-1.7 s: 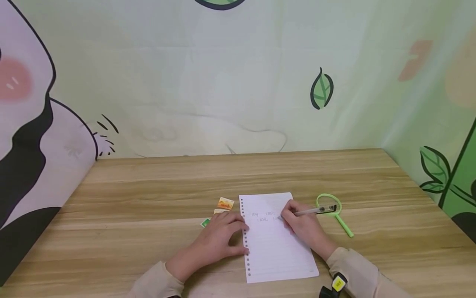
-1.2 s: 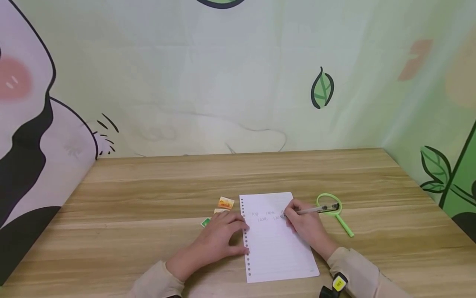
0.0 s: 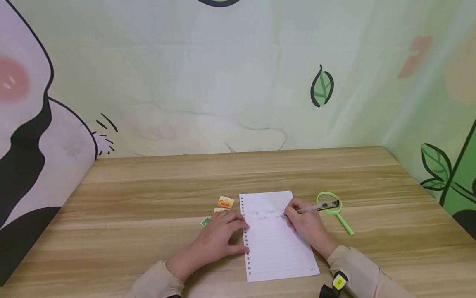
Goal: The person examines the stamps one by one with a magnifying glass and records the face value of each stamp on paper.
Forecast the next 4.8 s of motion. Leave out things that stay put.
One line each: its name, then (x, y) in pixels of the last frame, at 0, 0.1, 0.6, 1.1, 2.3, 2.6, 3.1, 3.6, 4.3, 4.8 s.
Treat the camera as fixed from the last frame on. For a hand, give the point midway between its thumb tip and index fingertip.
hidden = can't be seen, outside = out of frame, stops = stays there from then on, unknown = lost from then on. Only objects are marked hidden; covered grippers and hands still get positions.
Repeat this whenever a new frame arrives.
clear pen with black cap: (310, 209) (310, 209) (311, 208) (311, 207) (314, 203) (311, 207) (315, 202) (324, 203) (313, 213) (312, 217)
right hand: (280, 208) (280, 207) (281, 207) (282, 207) (283, 200) (282, 202) (284, 202) (290, 204) (302, 195) (305, 189)

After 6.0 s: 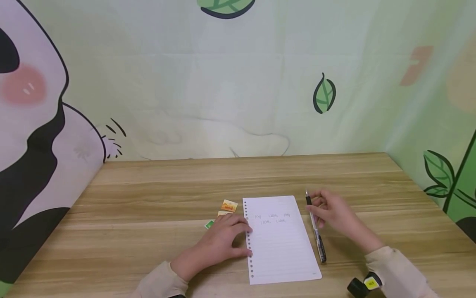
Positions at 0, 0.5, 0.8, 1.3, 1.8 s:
right hand: (299, 198) (296, 203) (296, 204) stops

